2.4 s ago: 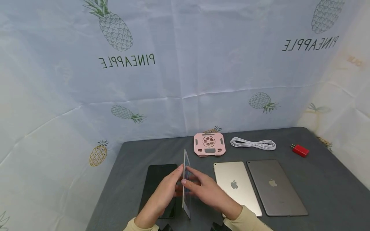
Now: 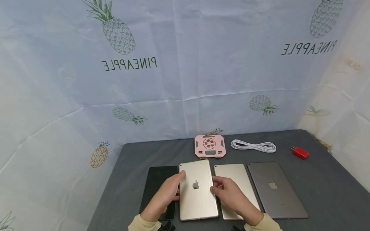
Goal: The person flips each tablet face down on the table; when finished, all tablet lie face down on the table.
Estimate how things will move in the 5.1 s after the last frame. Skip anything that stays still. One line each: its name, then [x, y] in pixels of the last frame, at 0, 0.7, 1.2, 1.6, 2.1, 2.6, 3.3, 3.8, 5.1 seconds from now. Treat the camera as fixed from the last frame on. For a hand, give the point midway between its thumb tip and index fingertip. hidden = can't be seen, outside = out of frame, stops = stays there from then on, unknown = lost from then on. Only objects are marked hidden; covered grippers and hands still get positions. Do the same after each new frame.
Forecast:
left hand: [183, 175] [184, 175] [185, 176] [187, 178] [188, 180] [178, 178] [144, 186] [146, 188] [142, 182]
right hand: [211, 185] [208, 187] [206, 190] [206, 190] [206, 190] [201, 186] [164, 189] stops

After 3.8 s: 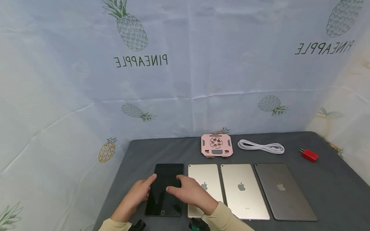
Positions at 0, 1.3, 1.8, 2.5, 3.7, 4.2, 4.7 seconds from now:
small gray tablet with black screen: [166, 189] [165, 187] [166, 186] [169, 185] [175, 183] [176, 183] [178, 182]
left hand: [153, 184] [150, 178] [152, 176] [158, 170] [166, 166] stops
right hand: [170, 185] [170, 184] [170, 183] [169, 182] [169, 180] [173, 175] [173, 175]

